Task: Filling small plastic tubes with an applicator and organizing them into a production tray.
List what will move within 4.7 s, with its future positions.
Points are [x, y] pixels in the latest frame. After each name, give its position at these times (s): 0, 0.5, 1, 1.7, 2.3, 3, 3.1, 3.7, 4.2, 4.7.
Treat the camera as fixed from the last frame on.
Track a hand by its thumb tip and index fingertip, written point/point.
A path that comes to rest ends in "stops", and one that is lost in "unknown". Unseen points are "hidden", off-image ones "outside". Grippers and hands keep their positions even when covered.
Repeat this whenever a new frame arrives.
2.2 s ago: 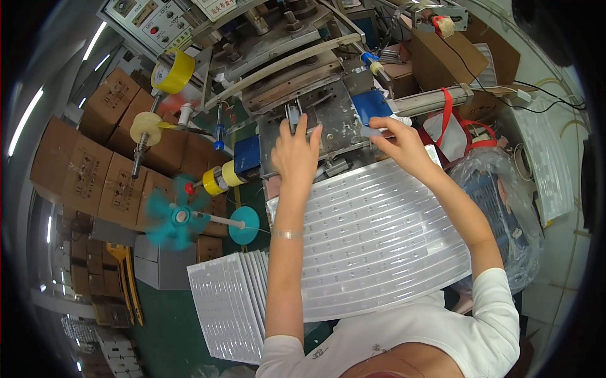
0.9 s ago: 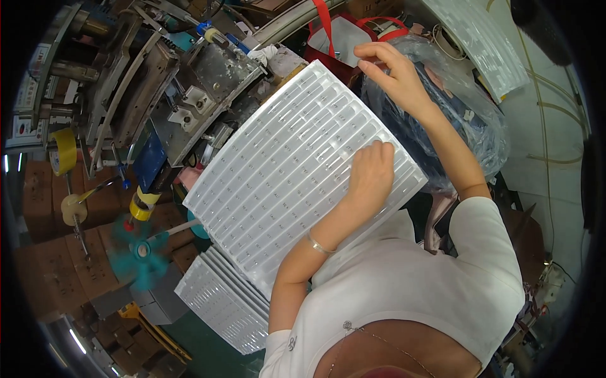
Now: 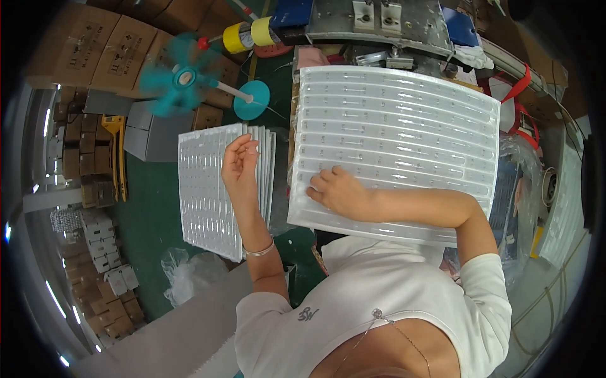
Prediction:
small clear plastic tube: outside outside [307, 67] [248, 167] hidden hidden hidden hidden hidden hidden
small clear plastic tube: hidden [480, 44] outside outside outside [302, 86] [282, 103] hidden hidden hidden
small clear plastic tube: hidden hidden hidden [325, 194] [440, 54] outside outside outside stops
small clear plastic tube: hidden hidden hidden hidden hidden hidden hidden hidden [382, 160] [426, 121]
left hand: [254, 147]/[248, 133] [437, 26]/outside [321, 69]/[318, 59] [239, 164]/[242, 156] [363, 85]/[359, 62] [328, 107]/[319, 82] [319, 116]/[308, 91] [310, 201]/[310, 184] [340, 202]/[345, 185] [329, 175]/[329, 161]
right hand: [322, 197]/[310, 192] [462, 61]/[464, 48] outside [329, 189]/[313, 185] [441, 69]/[437, 49] [425, 3]/outside [428, 6]/outside [354, 201]/[336, 192] [379, 170]/[373, 156] [425, 125]/[421, 113]

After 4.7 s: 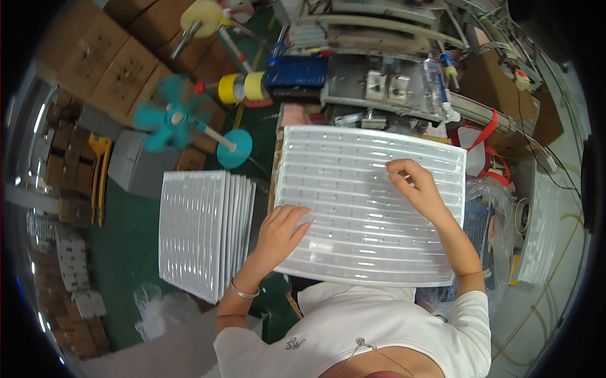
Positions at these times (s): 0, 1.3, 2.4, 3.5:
small clear plastic tube: [390, 68] [285, 148] hidden hidden
small clear plastic tube: [395, 176] [410, 73] [381, 67] [360, 156]
small clear plastic tube: hidden hidden [379, 194] [395, 59]
left hand: [306, 226]/[306, 213] [281, 152]/[286, 143] [315, 177]/[322, 176] [361, 166]/[372, 148]
right hand: [393, 179]/[390, 168] [404, 84]/[415, 63] [372, 201]/[374, 188] [389, 69]/[396, 53]

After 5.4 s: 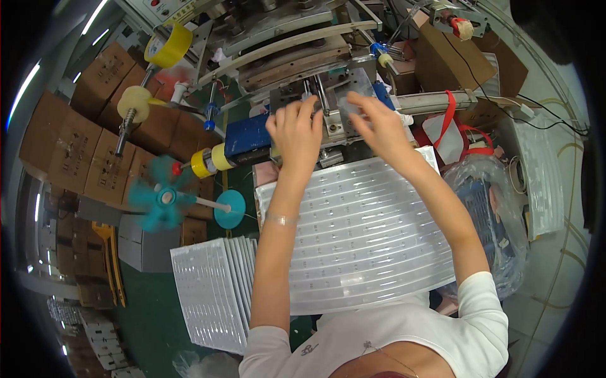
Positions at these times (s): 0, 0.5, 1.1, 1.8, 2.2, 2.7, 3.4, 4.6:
small clear plastic tube: [309, 99] [292, 222] [289, 234] hidden hidden hidden hidden hidden
small clear plastic tube: [348, 106] [333, 106] [333, 106] [333, 106] [317, 121] hidden hidden hidden
small clear plastic tube: hidden hidden hidden [372, 143] [329, 99] [329, 96] hidden [321, 166]
small clear plastic tube: hidden hidden hidden hidden hidden hidden [375, 248] [323, 93]
left hand: [321, 115]/[313, 99] [300, 223]/[296, 214] [276, 229]/[287, 220] [312, 164]/[300, 146] [322, 131]/[318, 118] [343, 273]/[341, 260] [370, 288]/[379, 277] [326, 171]/[322, 157]
right hand: [354, 116]/[350, 100] [346, 138]/[344, 120] [375, 280]/[365, 277] [381, 150]/[373, 137] [335, 110]/[332, 95] [355, 139]/[350, 122] [386, 258]/[375, 248] [324, 104]/[323, 92]

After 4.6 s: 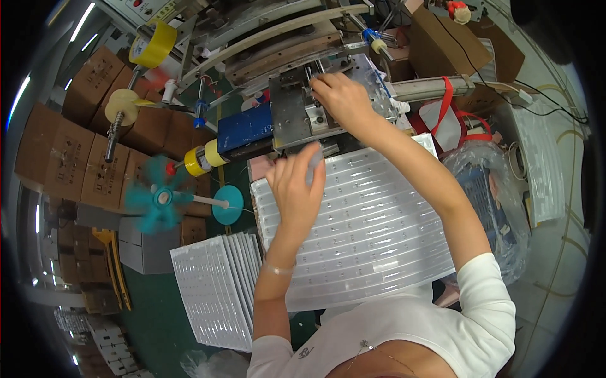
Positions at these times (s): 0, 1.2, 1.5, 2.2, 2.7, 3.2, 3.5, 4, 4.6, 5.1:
small clear plastic tube: [315, 83] [317, 98] [317, 98] [328, 180] hidden hidden hidden hidden hidden hidden
small clear plastic tube: hidden [364, 216] [359, 149] [314, 83] [331, 95] stops
small clear plastic tube: hidden hidden hidden hidden hidden [414, 245] [416, 221] [407, 215] [419, 200] [416, 165]
left hand: [321, 163]/[316, 149] [310, 219]/[314, 209] [301, 198]/[297, 178] [330, 189]/[324, 169] [385, 267]/[388, 255] [384, 270]/[394, 259] [376, 267]/[383, 255] [376, 276]/[384, 265] [393, 270]/[398, 258] [373, 217]/[376, 198]
right hand: [316, 94]/[314, 82] [370, 220]/[361, 211] [359, 150]/[355, 139] [315, 98]/[311, 87] [387, 155]/[384, 136] [420, 251]/[412, 246] [418, 229]/[409, 217] [409, 223]/[402, 209] [418, 208]/[414, 197] [412, 171]/[411, 162]

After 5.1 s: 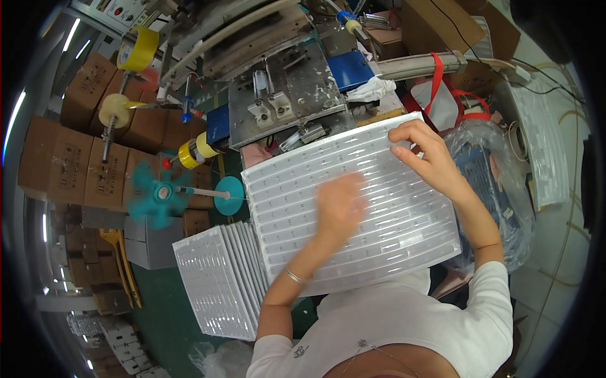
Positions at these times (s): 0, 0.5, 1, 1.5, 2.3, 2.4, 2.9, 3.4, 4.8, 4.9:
small clear plastic tube: [260, 81] [290, 99] [353, 225] hidden hidden hidden hidden hidden hidden hidden
small clear plastic tube: [401, 144] [309, 66] [277, 72] [277, 72] [277, 72] [272, 77] [321, 181] hidden hidden hidden
small clear plastic tube: hidden hidden hidden hidden [348, 111] [338, 93] [293, 68] [287, 77] stops
left hand: [361, 199]/[362, 180] [303, 107]/[293, 96] [352, 239]/[360, 229] outside [284, 122]/[275, 109] [289, 87]/[278, 78] [327, 186]/[324, 169] [413, 239]/[415, 236] [317, 194]/[315, 179] [308, 189]/[304, 173]
right hand: [397, 150]/[395, 140] [312, 75]/[309, 63] [338, 103]/[340, 83] [428, 239]/[423, 235] [353, 118]/[351, 104] [343, 103]/[342, 90] [295, 76]/[297, 61] [441, 227]/[430, 226] [360, 147]/[356, 137] [356, 147]/[351, 136]

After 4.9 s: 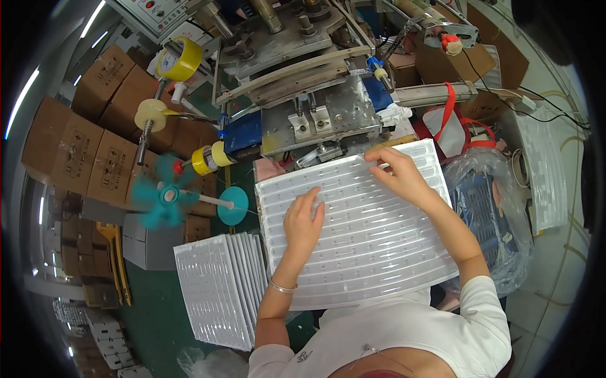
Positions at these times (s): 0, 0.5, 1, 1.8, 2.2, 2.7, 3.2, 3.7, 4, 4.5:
small clear plastic tube: [305, 102] [294, 92] [354, 193] hidden hidden hidden hidden hidden hidden hidden
small clear plastic tube: [371, 163] [367, 122] [320, 92] hidden hidden [296, 94] [293, 148] [219, 237] [226, 232] [263, 206]
small clear plastic tube: hidden hidden hidden hidden hidden [364, 158] [322, 95] [300, 108] stops
left hand: [322, 206]/[319, 190] [311, 102]/[298, 91] [352, 199]/[349, 181] [413, 250]/[417, 234] [224, 238]/[221, 230] [305, 140]/[299, 127] [304, 151]/[294, 142] [206, 235]/[214, 229] [219, 233]/[221, 226] [265, 209]/[267, 202]
right hand: [372, 169]/[368, 158] [372, 132]/[370, 119] [319, 98]/[315, 84] [400, 182]/[396, 170] [301, 296]/[290, 292] [367, 158]/[373, 148] [327, 94]/[329, 82] [361, 118]/[366, 105] [296, 304]/[283, 303] [298, 275]/[285, 266]

